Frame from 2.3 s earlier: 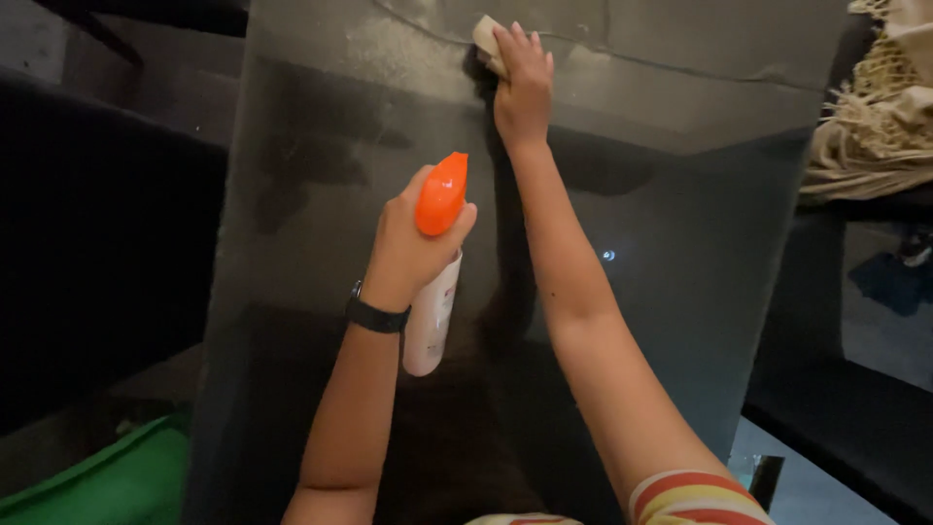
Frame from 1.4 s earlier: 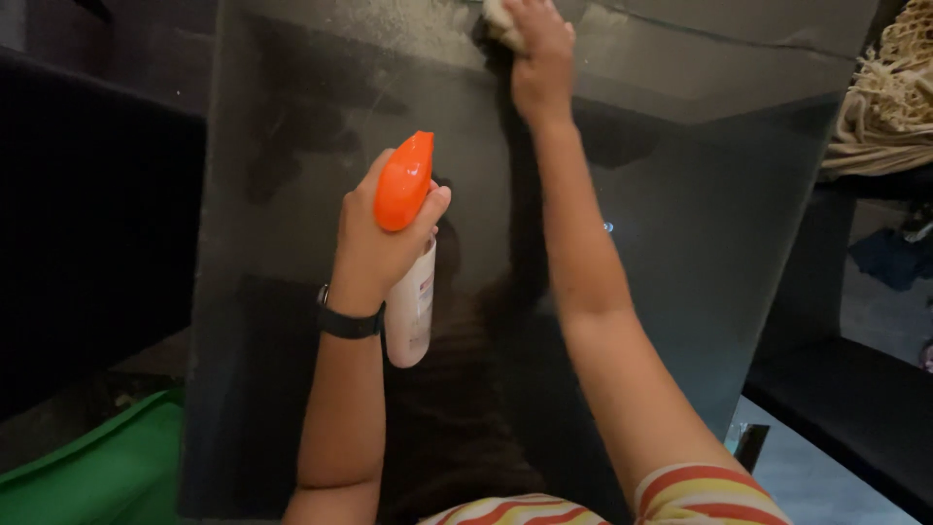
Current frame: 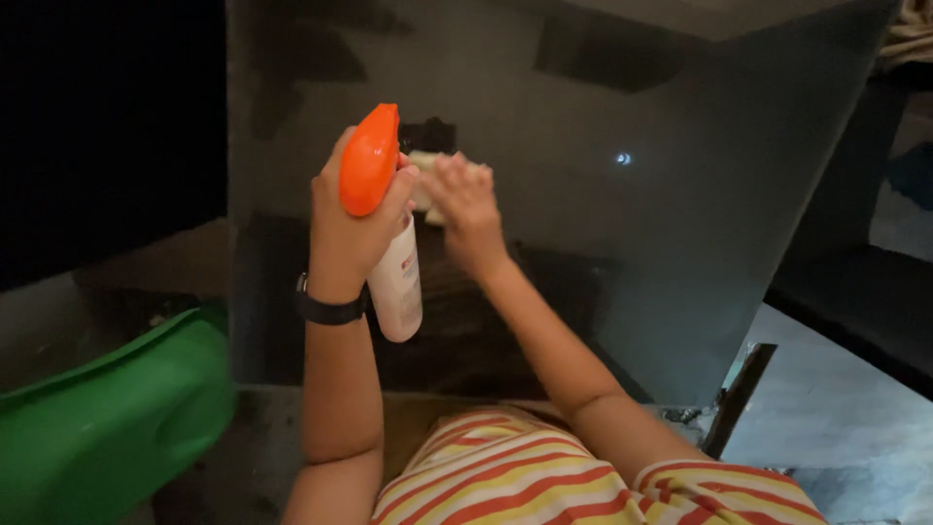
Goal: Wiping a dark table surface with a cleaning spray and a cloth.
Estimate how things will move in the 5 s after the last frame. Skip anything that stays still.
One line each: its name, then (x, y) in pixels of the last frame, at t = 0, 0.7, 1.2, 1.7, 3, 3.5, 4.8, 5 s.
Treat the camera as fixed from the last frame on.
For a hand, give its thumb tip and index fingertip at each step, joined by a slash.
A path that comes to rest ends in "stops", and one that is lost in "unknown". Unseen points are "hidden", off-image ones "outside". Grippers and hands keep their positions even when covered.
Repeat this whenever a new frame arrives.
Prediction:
white spray bottle with orange nozzle: (385, 226) (370, 311) (365, 326) (357, 338) (335, 501) (380, 501) (365, 511) (362, 489)
folded beige cloth: (430, 184) (478, 176) (459, 129) (388, 199) (379, 408) (431, 313) (404, 299) (377, 327)
left hand: (408, 169)/(395, 155) (396, 257)/(382, 238) (388, 273)/(376, 257) (373, 288)/(361, 277) (339, 455)/(326, 446) (392, 462)/(380, 454) (373, 471)/(363, 464) (369, 449)/(358, 437)
right hand: (454, 202)/(427, 172) (498, 200)/(484, 165) (480, 152)/(464, 123) (415, 214)/(383, 194) (391, 403)/(360, 401) (456, 322)/(427, 308) (421, 310)/(400, 292) (386, 348)/(368, 327)

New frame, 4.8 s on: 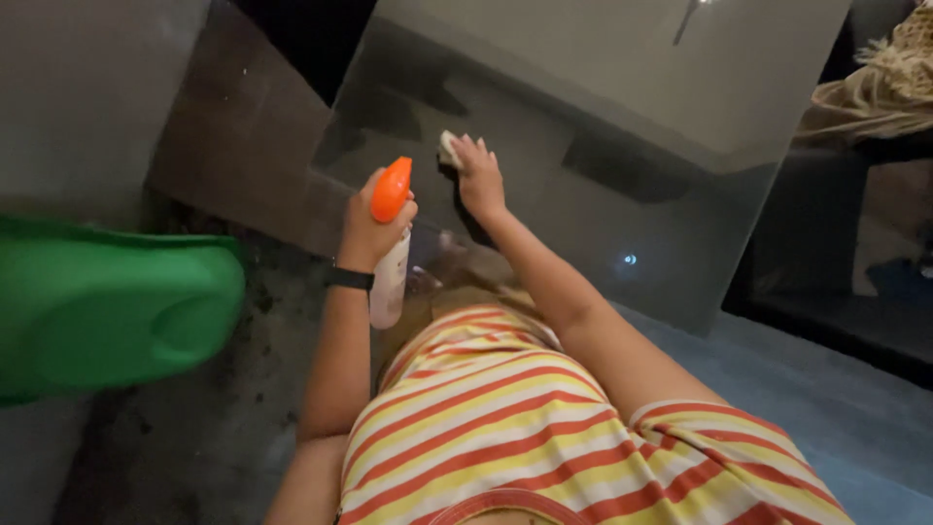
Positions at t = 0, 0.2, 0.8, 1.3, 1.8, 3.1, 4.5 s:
white spray bottle with orange nozzle: (391, 244) (394, 224) (428, 46) outside outside outside outside
folded beige cloth: (452, 150) (421, 178) (488, 9) outside outside outside hidden
left hand: (411, 201)/(405, 192) (413, 183)/(407, 172) (458, 9)/outside outside outside outside outside
right hand: (461, 168)/(451, 141) (422, 201)/(414, 175) (488, 27)/(488, 5) outside outside outside outside

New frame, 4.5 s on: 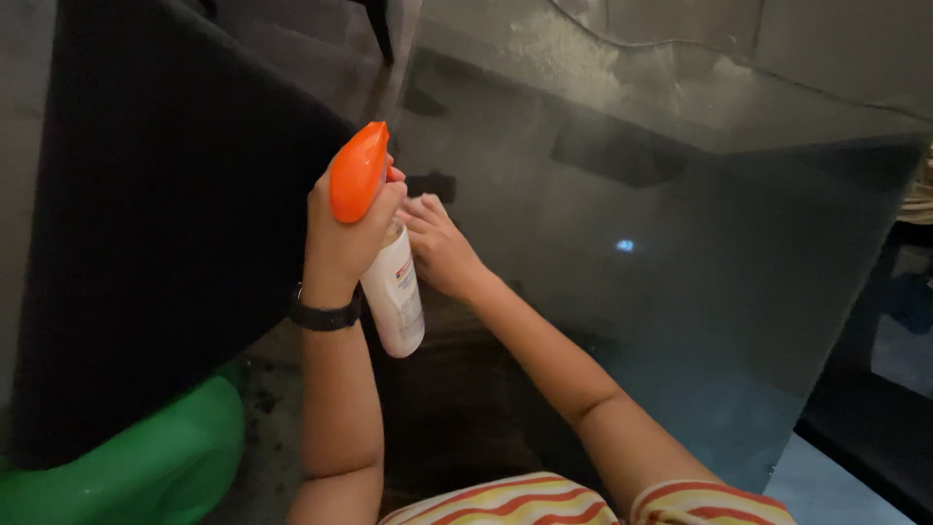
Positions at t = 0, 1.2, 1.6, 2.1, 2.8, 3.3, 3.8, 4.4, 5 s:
white spray bottle with orange nozzle: (379, 244) (442, 290) (427, 299) (397, 324) (347, 374) (333, 424) (341, 480) (319, 523) outside
folded beige cloth: hidden (549, 143) (508, 163) (458, 188) (409, 188) hidden hidden (378, 382) (356, 389)
left hand: (395, 186)/(391, 166) (469, 241)/(465, 218) (452, 251)/(450, 229) (419, 277)/(415, 252) (361, 327)/(355, 301) (352, 376)/(347, 352) (361, 436)/(360, 410) (341, 483)/(337, 460) outside/(304, 522)
right hand: (407, 229)/(394, 209) (560, 170)/(555, 137) (445, 258)/(438, 237) (480, 212)/(463, 184) (436, 193)/(413, 175) (354, 395)/(348, 368) (486, 243)/(488, 246) (390, 391)/(369, 377) (390, 397)/(367, 387)

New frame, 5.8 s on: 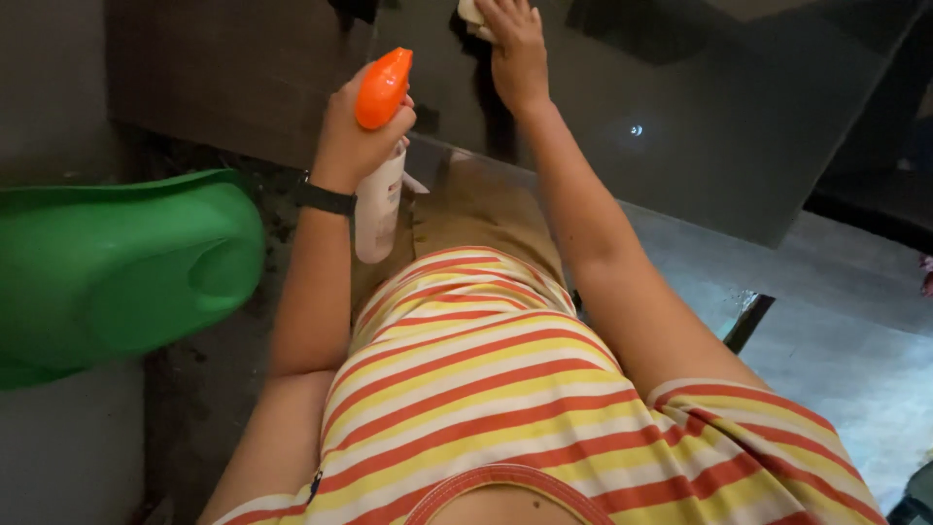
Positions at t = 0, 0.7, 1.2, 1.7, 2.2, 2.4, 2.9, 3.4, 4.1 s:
white spray bottle with orange nozzle: (382, 156) (428, 138) (453, 112) (459, 132) (543, 144) (549, 149) (552, 182) (557, 205) (500, 202)
folded beige cloth: (474, 13) (520, 32) outside (490, 129) (602, 13) (563, 112) (651, 41) (563, 147) (530, 92)
left hand: (408, 105)/(406, 86) (463, 88)/(461, 72) (486, 68)/(484, 52) (499, 92)/(497, 73) (577, 103)/(569, 92) (577, 106)/(570, 92) (571, 141)/(567, 122) (580, 168)/(571, 146) (519, 162)/(510, 149)
right hand: (506, 33)/outside (548, 55)/(531, 22) (535, 24)/outside (517, 156)/(501, 135) (621, 41)/(613, 3) (569, 127)/(559, 103) (664, 50)/(668, 29) (567, 174)/(552, 149) (543, 117)/(529, 86)

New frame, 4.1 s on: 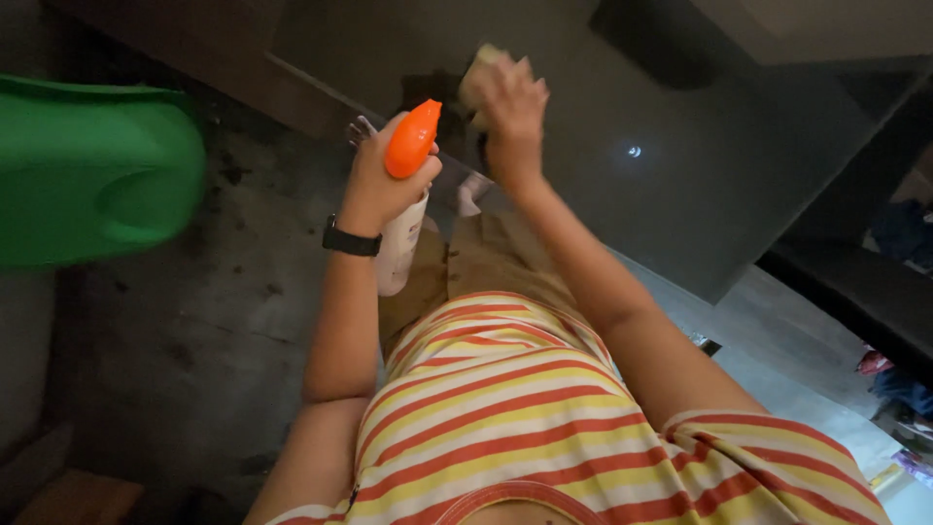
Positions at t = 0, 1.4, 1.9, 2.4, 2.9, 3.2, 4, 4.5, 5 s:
white spray bottle with orange nozzle: (407, 198) (246, 94) (215, 71) (293, 91) (366, 108) (443, 152) (570, 208) (641, 219) (773, 270)
folded beige cloth: (483, 82) hidden hidden outside (424, 110) (565, 100) (621, 171) (666, 189) (755, 228)
left hand: (435, 158)/(429, 141) (276, 47)/(275, 29) (248, 20)/outside (338, 50)/(340, 35) (419, 74)/(425, 48) (493, 122)/(495, 109) (627, 186)/(630, 157) (708, 232)/(741, 164) (832, 289)/(883, 228)
right hand: (495, 114)/(480, 74) outside (303, 133)/(280, 105) (474, 29)/outside (442, 138)/(432, 110) (572, 133)/(568, 97) (627, 178)/(636, 148) (679, 190)/(679, 170) (768, 227)/(774, 204)

